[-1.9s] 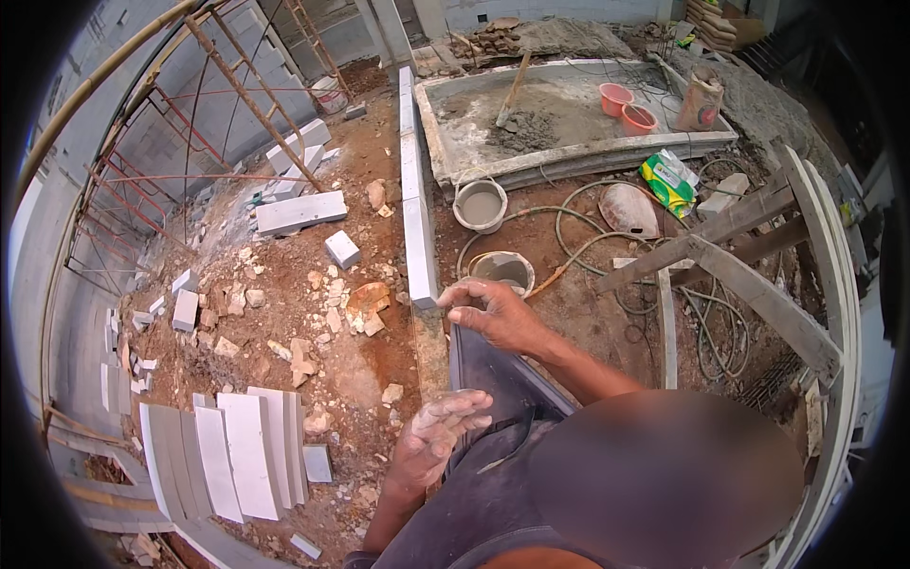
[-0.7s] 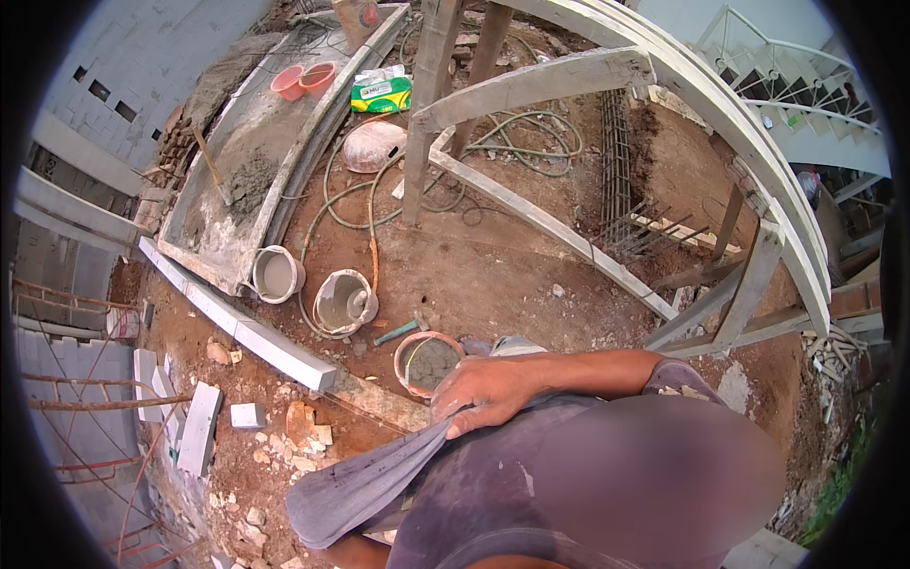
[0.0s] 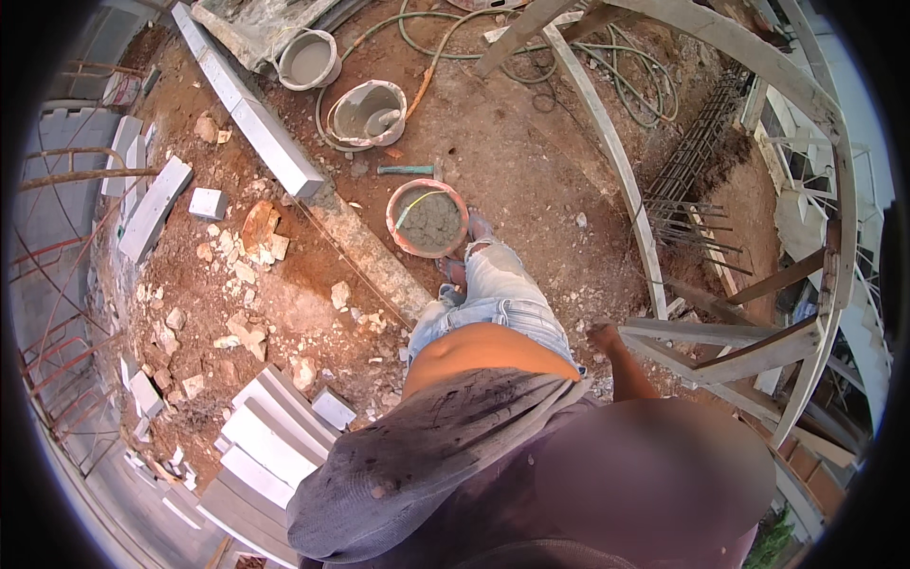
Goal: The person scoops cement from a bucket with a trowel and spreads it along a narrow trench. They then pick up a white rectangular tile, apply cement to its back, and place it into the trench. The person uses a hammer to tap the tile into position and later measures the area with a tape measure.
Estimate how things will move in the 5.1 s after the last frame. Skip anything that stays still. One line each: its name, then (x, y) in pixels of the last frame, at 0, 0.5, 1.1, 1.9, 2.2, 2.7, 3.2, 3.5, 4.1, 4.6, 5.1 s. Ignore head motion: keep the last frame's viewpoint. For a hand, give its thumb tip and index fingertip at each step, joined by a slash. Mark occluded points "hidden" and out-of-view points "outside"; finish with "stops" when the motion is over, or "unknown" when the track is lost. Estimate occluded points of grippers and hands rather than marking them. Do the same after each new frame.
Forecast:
left hand: (347, 473)/(361, 433) (496, 500)/(533, 461) (580, 514)/(619, 485) (748, 427)/(742, 443) (771, 424)/(766, 436) (753, 420)/(752, 427) (729, 294)/(743, 298) (571, 184)/(577, 189) (571, 309)/(566, 284) (551, 330)/(545, 310) (529, 286)/(516, 264)
right hand: (581, 338)/(583, 335) (555, 288)/(556, 292) (560, 302)/(557, 306) (555, 378)/(550, 377) (594, 329)/(587, 335) (608, 293)/(604, 295) (641, 262)/(630, 263) (641, 260)/(630, 239) (644, 256)/(639, 237) (650, 285)/(643, 270) (614, 250)/(613, 254)

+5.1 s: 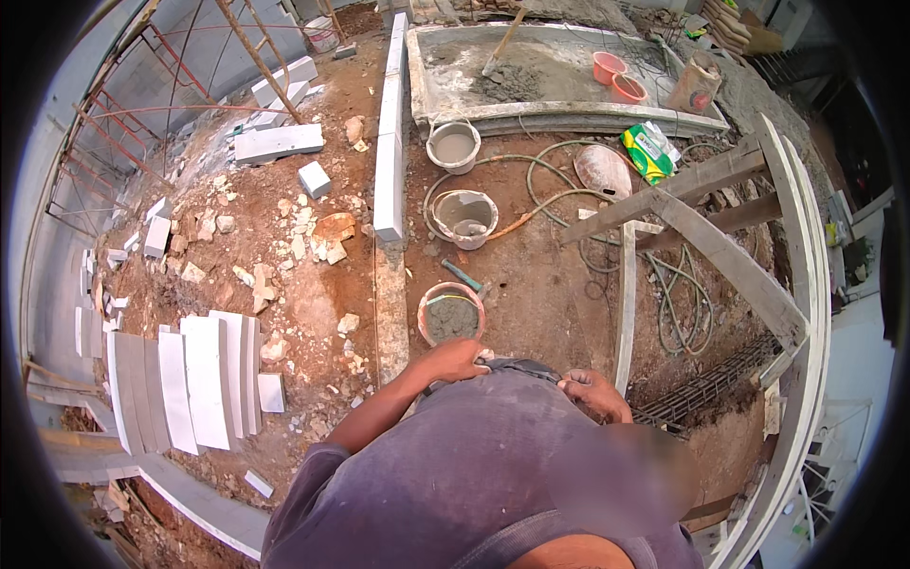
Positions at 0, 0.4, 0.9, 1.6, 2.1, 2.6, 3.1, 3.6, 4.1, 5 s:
pink cement bucket with yellow handle: (451, 314) (451, 314) (451, 314) (451, 314) (447, 310) (484, 283) (518, 274) (509, 249) (509, 249) (483, 276)
pointed steel trowel with wooden handle: (471, 228) (471, 228) (471, 228) (471, 228) (471, 228) (471, 228) (471, 228) (473, 228) (513, 250) (488, 273)
left hand: (488, 373)/(489, 358) (435, 348)/(435, 336) (383, 395)/(381, 399) (369, 433)/(371, 432) (405, 484)/(409, 485) (397, 436)/(400, 440) (412, 421)/(412, 427) (421, 433)/(420, 441) (423, 413)/(423, 416) (387, 406)/(390, 406)
right hand: (561, 385)/(561, 391) (595, 347)/(592, 351) (556, 354)/(556, 362) (456, 296)/(460, 294) (451, 330)/(456, 328) (493, 312)/(503, 311) (538, 315)/(543, 316) (481, 237)/(486, 234) (524, 280)/(528, 277) (498, 302)/(509, 304)

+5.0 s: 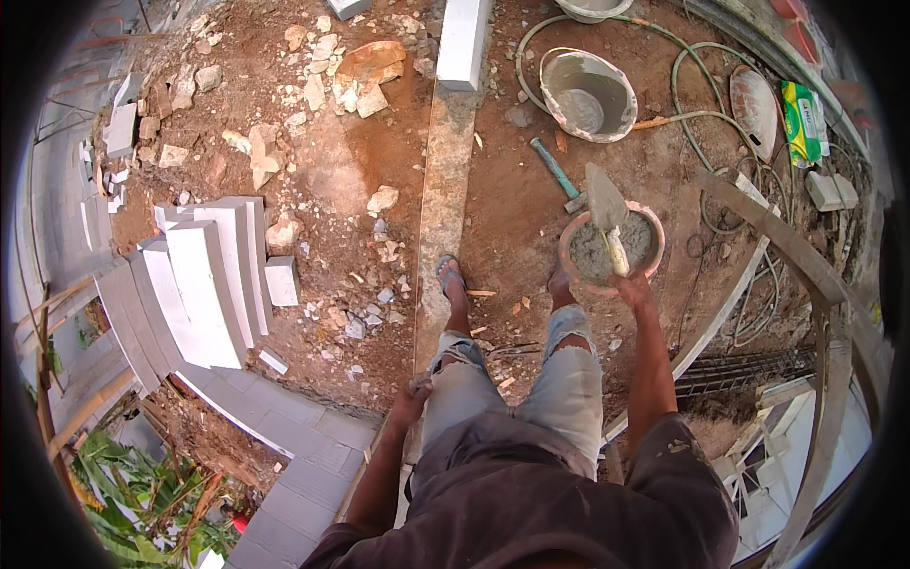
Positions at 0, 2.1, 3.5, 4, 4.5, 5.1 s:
pink cement bucket with yellow handle: (611, 248) hidden (524, 237) stops
pointed steel trowel with wooden handle: (610, 220) hidden (522, 256) (514, 257) (523, 285) (518, 258)
right hand: (611, 279)/(620, 275) (629, 293)/(641, 293) (523, 275)/(527, 270) (529, 251)/(520, 251) (540, 286)/(527, 276) (511, 264)/(516, 273)

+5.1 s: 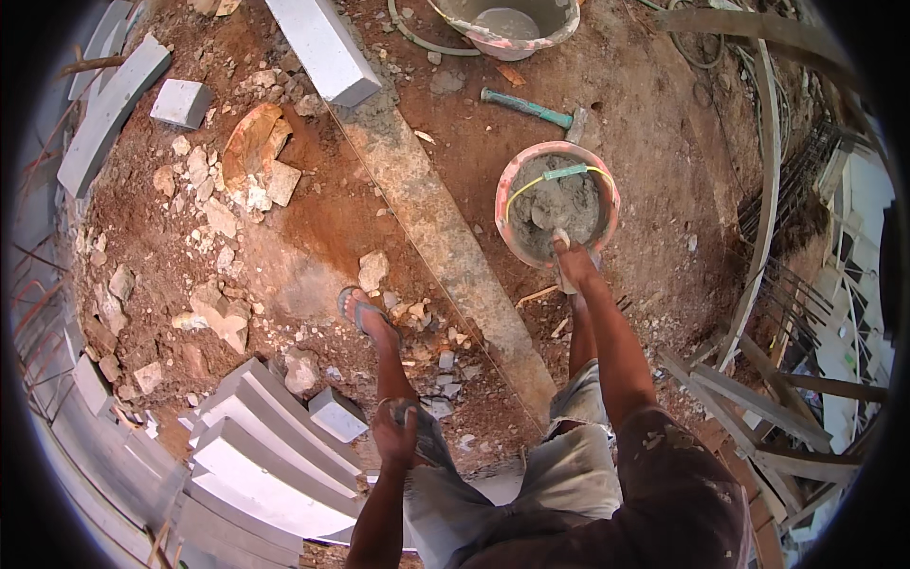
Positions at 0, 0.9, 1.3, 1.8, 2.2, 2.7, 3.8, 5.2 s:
pointed steel trowel with wooden handle: (557, 230) (651, 260) (595, 232) (560, 221) (565, 248) (556, 240) (399, 171) (544, 249)
left hand: (414, 415)/(392, 408) (406, 416)/(387, 409) (407, 419)/(387, 410) (411, 419)/(394, 412) (408, 419)/(389, 411) (411, 420)/(396, 412) (395, 431)/(384, 422) (403, 424)/(394, 414)
right hand: (554, 242)/(563, 245) (568, 242)/(584, 241) (582, 288)/(603, 271) (534, 257)/(545, 256) (556, 284)/(565, 279) (558, 256)/(546, 256) (413, 180)/(404, 188) (544, 244)/(550, 247)

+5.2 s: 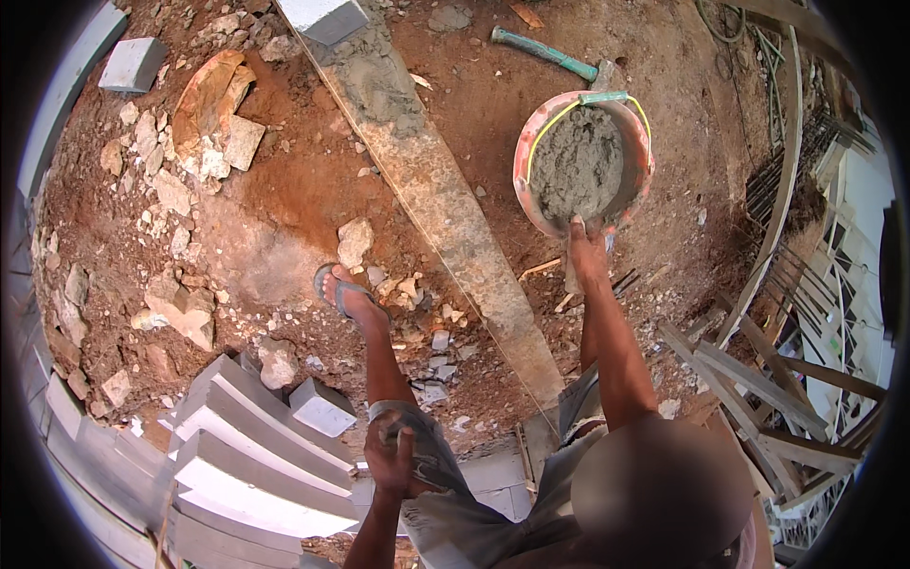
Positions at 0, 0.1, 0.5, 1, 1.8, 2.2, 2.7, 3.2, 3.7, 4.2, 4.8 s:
pointed steel trowel with wooden handle: (576, 220) (579, 212) (599, 205) (461, 140) (430, 115) (445, 168) (640, 142) (637, 203) (591, 199) (557, 216) (463, 205)
left hand: (407, 429)/(395, 416) (409, 429)/(396, 415) (449, 413)/(431, 391) (507, 337)/(490, 314) (487, 332)/(467, 312) (491, 325)/(471, 307) (505, 320)/(489, 298) (515, 317)/(498, 294) (509, 320)/(492, 299) (469, 299)/(450, 280) (466, 301)/(453, 281)
right hand: (578, 216)/(580, 219) (577, 202)/(571, 209) (600, 236)/(591, 235) (458, 189)/(476, 178) (451, 153)/(470, 158) (462, 198)/(481, 190) (654, 174)/(655, 161) (616, 234)/(622, 220) (577, 218)/(580, 211) (534, 281)/(549, 259) (478, 234)/(490, 229)

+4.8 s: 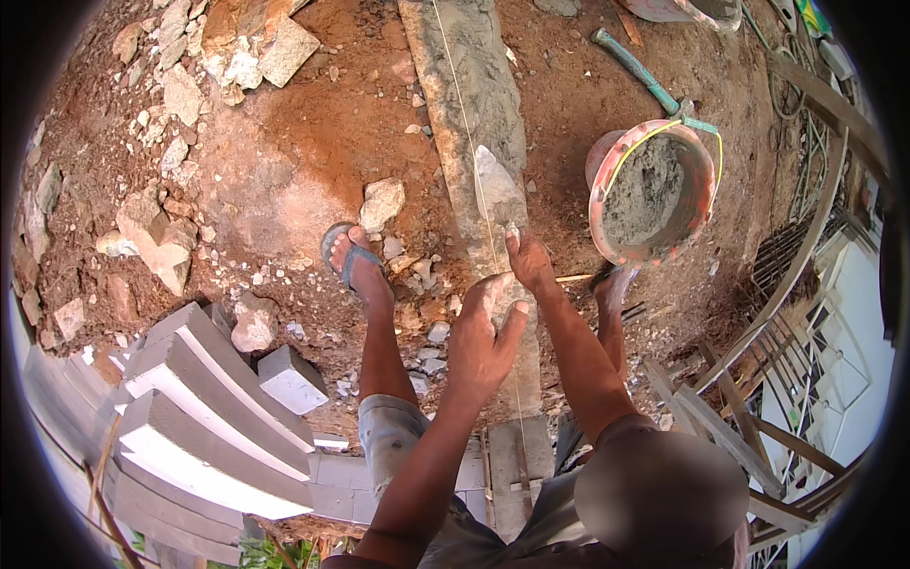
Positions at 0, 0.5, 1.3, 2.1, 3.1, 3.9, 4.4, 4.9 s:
pointed steel trowel with wooden handle: (499, 195) (505, 176) (649, 185) (616, 213) (541, 200) (513, 246) (638, 238) (662, 212)
left hand: (520, 306)/(502, 279) (526, 307)/(510, 280) (543, 307)/(530, 284) (541, 312)/(529, 293) (511, 305)/(501, 284) (522, 309)/(513, 287) stops
right hand: (512, 230)/(520, 226) (521, 202)/(531, 198) (654, 224)/(656, 207) (608, 215)/(601, 215) (532, 254)/(538, 246) (527, 279)/(537, 272) (648, 302)/(661, 279) (651, 271)/(662, 251)

